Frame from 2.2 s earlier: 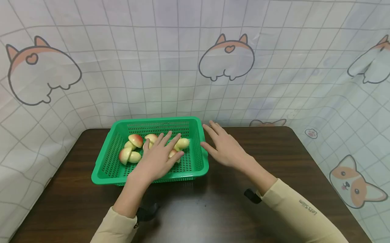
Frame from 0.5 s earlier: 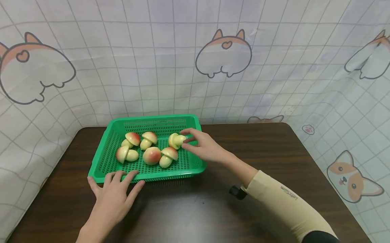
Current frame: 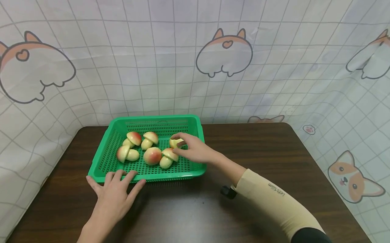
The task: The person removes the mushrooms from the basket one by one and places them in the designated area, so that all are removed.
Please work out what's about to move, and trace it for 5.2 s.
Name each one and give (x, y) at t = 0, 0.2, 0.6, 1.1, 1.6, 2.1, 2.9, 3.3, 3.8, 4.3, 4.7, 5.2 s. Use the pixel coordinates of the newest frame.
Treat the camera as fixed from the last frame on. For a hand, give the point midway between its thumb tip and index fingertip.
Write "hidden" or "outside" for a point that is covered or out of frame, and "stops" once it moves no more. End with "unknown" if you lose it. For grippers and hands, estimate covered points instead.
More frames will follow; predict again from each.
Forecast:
yellow toy mushroom with reddish cap: (169, 157) (169, 157) (169, 157) (168, 158) (169, 160) (168, 161) (168, 159) (169, 153) (174, 146) (189, 140) (202, 137) (210, 137)
right hand: (173, 144) (170, 147) (168, 149) (167, 149) (166, 155) (164, 157) (164, 154) (164, 146) (168, 141) (183, 134) (195, 131) (204, 131)

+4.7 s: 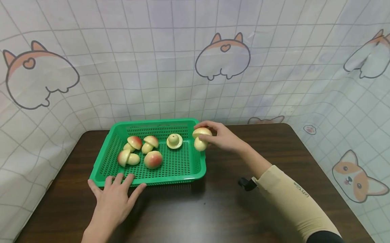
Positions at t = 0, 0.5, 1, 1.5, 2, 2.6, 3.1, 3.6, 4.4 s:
yellow toy mushroom with reddish cap: (202, 138) (210, 138) (213, 144) (214, 143) (213, 146) (212, 147) (212, 147) (212, 143) (212, 143)
right hand: (196, 133) (204, 133) (209, 138) (209, 140) (208, 143) (206, 145) (209, 143) (211, 137) (196, 123)

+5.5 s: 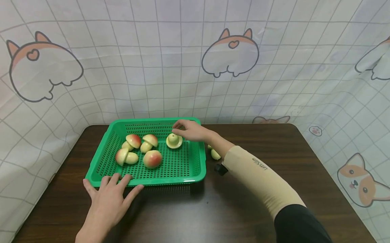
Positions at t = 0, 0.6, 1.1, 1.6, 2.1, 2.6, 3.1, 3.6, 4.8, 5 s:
yellow toy mushroom with reddish cap: (174, 140) (174, 140) (174, 143) (173, 144) (174, 146) (174, 147) (172, 144) (172, 137) (194, 125) (203, 125)
right hand: (173, 129) (170, 130) (170, 134) (169, 137) (169, 142) (169, 146) (166, 142) (166, 135) (188, 120) (195, 120)

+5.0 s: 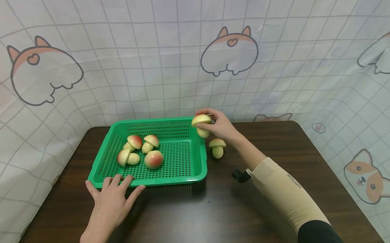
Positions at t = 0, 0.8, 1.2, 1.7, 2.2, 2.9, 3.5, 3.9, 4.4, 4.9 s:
yellow toy mushroom with reddish cap: (202, 125) (224, 131) (234, 136) (238, 141) (236, 146) stops
right hand: (195, 120) (218, 126) (227, 129) (232, 136) (231, 141) (232, 140) (234, 123) (217, 120) (193, 131) (174, 137)

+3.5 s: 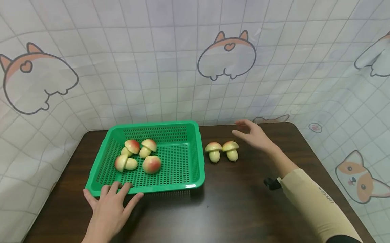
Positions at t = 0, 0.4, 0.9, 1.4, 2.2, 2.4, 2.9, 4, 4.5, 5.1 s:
right hand: (232, 127) (215, 125) (191, 137) (171, 142) (152, 154) (149, 158) (149, 163) (152, 166) (157, 162) (155, 159)

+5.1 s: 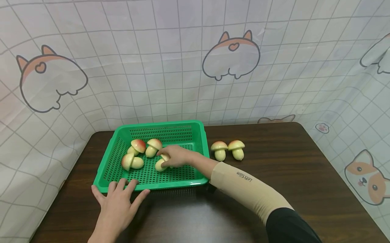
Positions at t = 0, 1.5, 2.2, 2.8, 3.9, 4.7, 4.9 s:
yellow toy mushroom with reddish cap: (163, 163) (166, 157) (176, 149) (191, 139) (222, 137) (239, 139) (245, 139)
right hand: (160, 159) (161, 152) (169, 144) (184, 135) (215, 132) (234, 134) (240, 133)

